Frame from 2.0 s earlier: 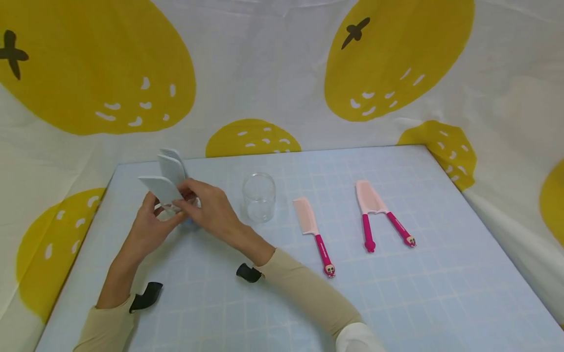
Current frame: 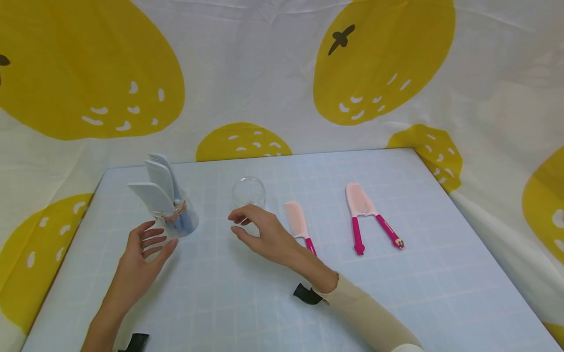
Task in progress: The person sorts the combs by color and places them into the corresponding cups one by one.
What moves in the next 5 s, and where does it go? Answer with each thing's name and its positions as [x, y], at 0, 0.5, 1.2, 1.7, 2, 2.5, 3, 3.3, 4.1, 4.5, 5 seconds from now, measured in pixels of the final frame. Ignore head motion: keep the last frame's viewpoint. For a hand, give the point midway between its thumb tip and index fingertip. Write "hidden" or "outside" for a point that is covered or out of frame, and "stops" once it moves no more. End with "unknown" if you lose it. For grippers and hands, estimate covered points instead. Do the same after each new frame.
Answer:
pink comb with magenta handle: [303, 235] [303, 235] [303, 235] [303, 235] [303, 235] [303, 235] [303, 236] [301, 237] [302, 217] [303, 204] [298, 181]
left hand: [160, 232] [186, 242] [214, 228] [226, 215] [231, 209] [238, 202] [245, 203] stops
right hand: [229, 227] [250, 231] [285, 226] [302, 222] [305, 219] [302, 220] [296, 225] [294, 228] [299, 207] [303, 194] [301, 171]

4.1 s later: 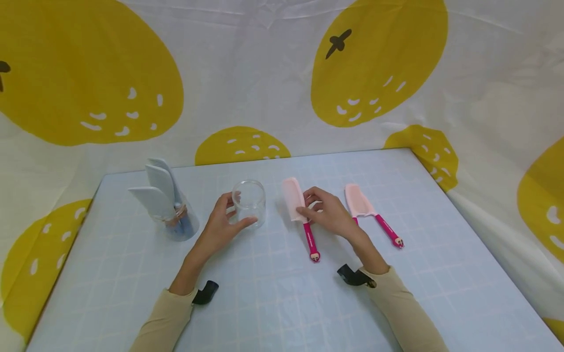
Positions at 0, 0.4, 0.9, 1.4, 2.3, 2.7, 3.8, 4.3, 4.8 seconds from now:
pink comb with magenta handle: [302, 218] [302, 205] [298, 183] [296, 162] [264, 169] [254, 179] [253, 189] stops
right hand: [299, 208] [302, 195] [301, 172] [304, 154] [270, 159] [256, 170] [263, 185] [293, 187] [323, 195]

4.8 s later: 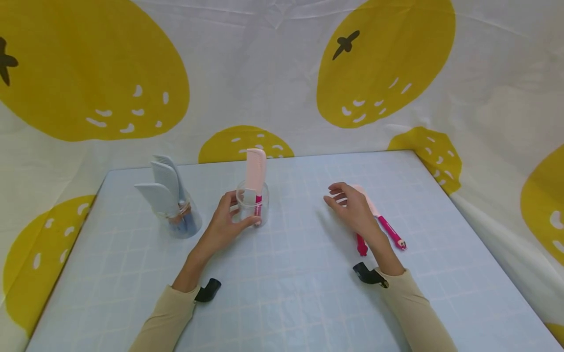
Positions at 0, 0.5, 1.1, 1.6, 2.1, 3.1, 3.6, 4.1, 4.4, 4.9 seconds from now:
pink comb with magenta handle: [360, 241] [360, 241] [356, 220] [352, 217] [349, 216] [329, 194] [320, 181] [316, 162] [314, 153] [290, 153]
right hand: [327, 195] [346, 207] [354, 213] [350, 211] [348, 210] [329, 190] [322, 177] [319, 158] [317, 149] [292, 150]

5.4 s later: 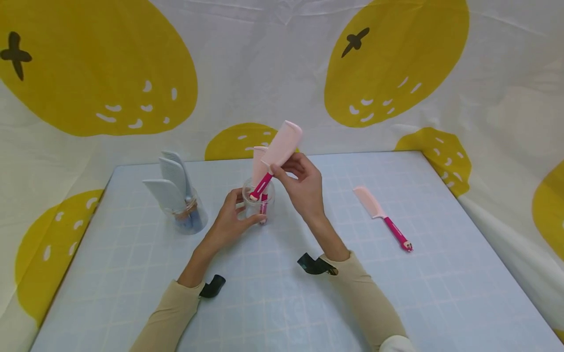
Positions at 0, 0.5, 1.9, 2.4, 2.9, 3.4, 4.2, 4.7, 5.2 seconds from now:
pink comb with magenta handle: [274, 163] [260, 176] [256, 189] stops
pink comb with magenta handle: [382, 215] [382, 215] [382, 215] [382, 215] [382, 215] [382, 215] [380, 216] [377, 217] [369, 210]
right hand: [274, 161] [259, 172] [281, 186] [311, 192] [343, 195] [368, 199] [377, 208] [376, 206] [372, 198]

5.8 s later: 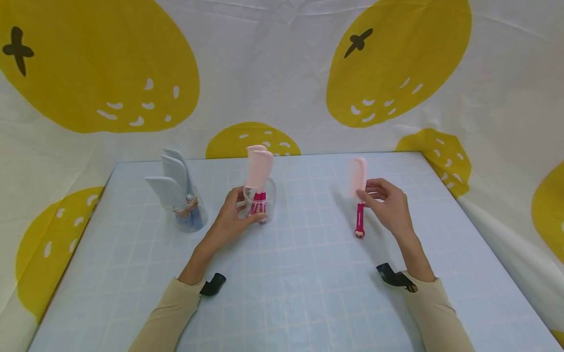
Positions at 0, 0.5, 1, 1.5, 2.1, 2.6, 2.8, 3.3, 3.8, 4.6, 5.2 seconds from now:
pink comb with magenta handle: [360, 197] [346, 190] [336, 180] [323, 166] [310, 152] [291, 152] [280, 159] [260, 181] [256, 185] [256, 190] [256, 193]
right hand: [362, 187] [349, 180] [337, 170] [327, 157] [317, 145] [295, 147] [284, 151] [262, 169] [257, 178] [255, 183] [257, 189]

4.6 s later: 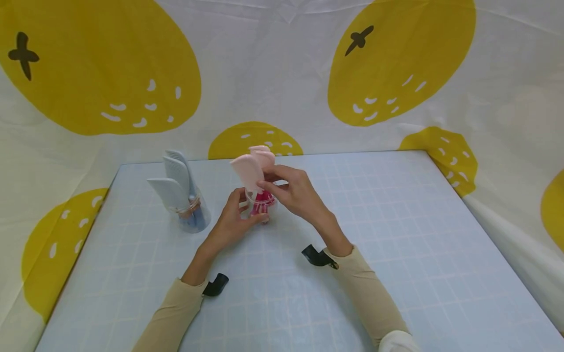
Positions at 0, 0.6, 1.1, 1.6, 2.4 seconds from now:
left hand: [257, 203] [257, 203] [257, 203] [256, 204] [231, 225]
right hand: [256, 182] [258, 189] [262, 195] [270, 197] [305, 198]

